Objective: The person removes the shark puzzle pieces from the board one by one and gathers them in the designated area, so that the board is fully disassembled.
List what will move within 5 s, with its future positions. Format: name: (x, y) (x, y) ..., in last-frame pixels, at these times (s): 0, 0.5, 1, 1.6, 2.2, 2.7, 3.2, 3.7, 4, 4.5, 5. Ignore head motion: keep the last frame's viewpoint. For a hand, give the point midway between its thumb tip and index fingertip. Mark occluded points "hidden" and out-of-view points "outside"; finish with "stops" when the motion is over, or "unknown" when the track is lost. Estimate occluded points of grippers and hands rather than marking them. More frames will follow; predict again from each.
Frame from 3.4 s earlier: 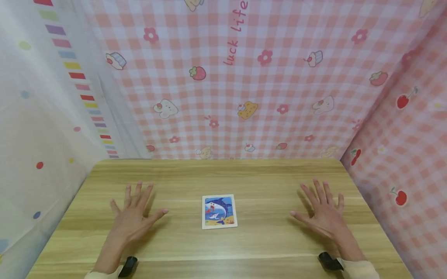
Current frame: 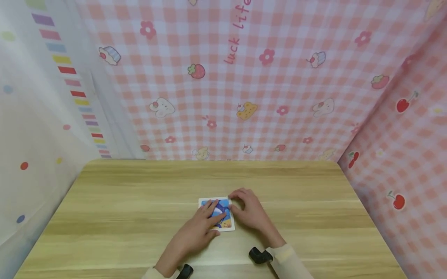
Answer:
light blue corner puzzle piece: (225, 203) (225, 203) (225, 203) (224, 203) (224, 203) (222, 205) (232, 200) (251, 193) (267, 189) (287, 192) (291, 194)
right hand: (228, 199) (227, 201) (226, 202) (226, 201) (226, 199) (225, 201) (232, 194) (250, 188) (265, 184) (284, 185) (290, 189)

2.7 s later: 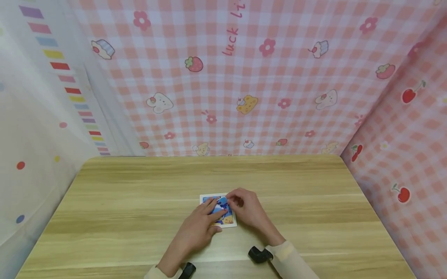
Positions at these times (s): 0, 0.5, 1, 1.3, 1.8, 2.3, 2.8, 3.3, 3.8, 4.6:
light blue corner puzzle piece: (223, 201) (233, 196) (252, 190) (269, 185) (289, 187) (293, 190) stops
right hand: (226, 197) (233, 191) (251, 184) (267, 180) (286, 181) (292, 184) (292, 184) (292, 180) (274, 181) (238, 192)

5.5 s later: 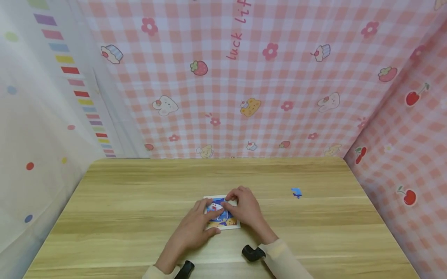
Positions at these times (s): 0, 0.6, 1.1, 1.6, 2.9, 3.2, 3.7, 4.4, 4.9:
dark blue shark-back puzzle piece: (219, 201) (219, 201) (221, 200) (231, 198) (279, 190) (283, 191) stops
right hand: (224, 200) (224, 199) (224, 196) (234, 193) (280, 185) (283, 186) stops

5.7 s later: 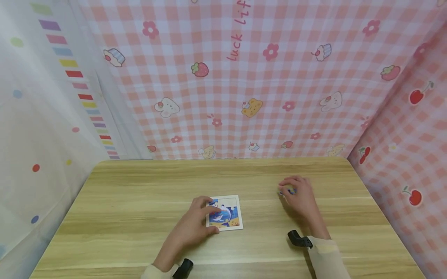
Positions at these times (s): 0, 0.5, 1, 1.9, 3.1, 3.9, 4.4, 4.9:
blue and white shark-nose puzzle piece: (214, 202) (214, 202) (214, 202) (214, 202) (212, 203) (219, 200) (232, 197) (246, 194)
right hand: (276, 184) (258, 188) (240, 192) (218, 202) (215, 199) (219, 195) (231, 192) (245, 191)

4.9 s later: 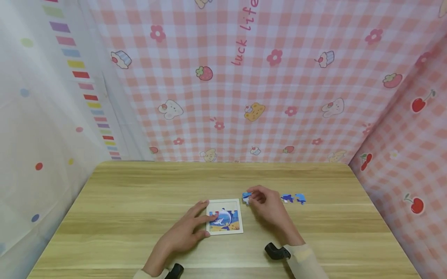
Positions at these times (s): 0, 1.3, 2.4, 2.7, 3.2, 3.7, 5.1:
blue and white shark-nose puzzle piece: (247, 198) (274, 197) stops
left hand: (213, 220) (213, 220) (213, 220) (213, 220) (213, 220) (213, 220) (226, 227)
right hand: (246, 195) (274, 192) (274, 194) (274, 194) (274, 193) (262, 193) (235, 211)

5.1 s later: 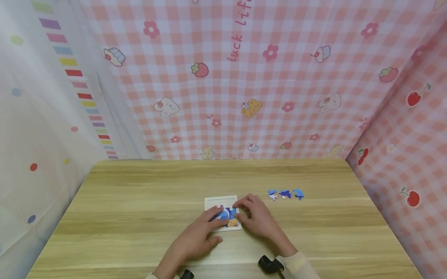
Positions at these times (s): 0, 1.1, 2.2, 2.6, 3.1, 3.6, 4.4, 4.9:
blue shark-body puzzle piece: (232, 212) (233, 211) (270, 196) (282, 197) (294, 200) (301, 206) stops
right hand: (233, 208) (234, 206) (270, 192) (282, 193) (294, 194) (300, 199) stops

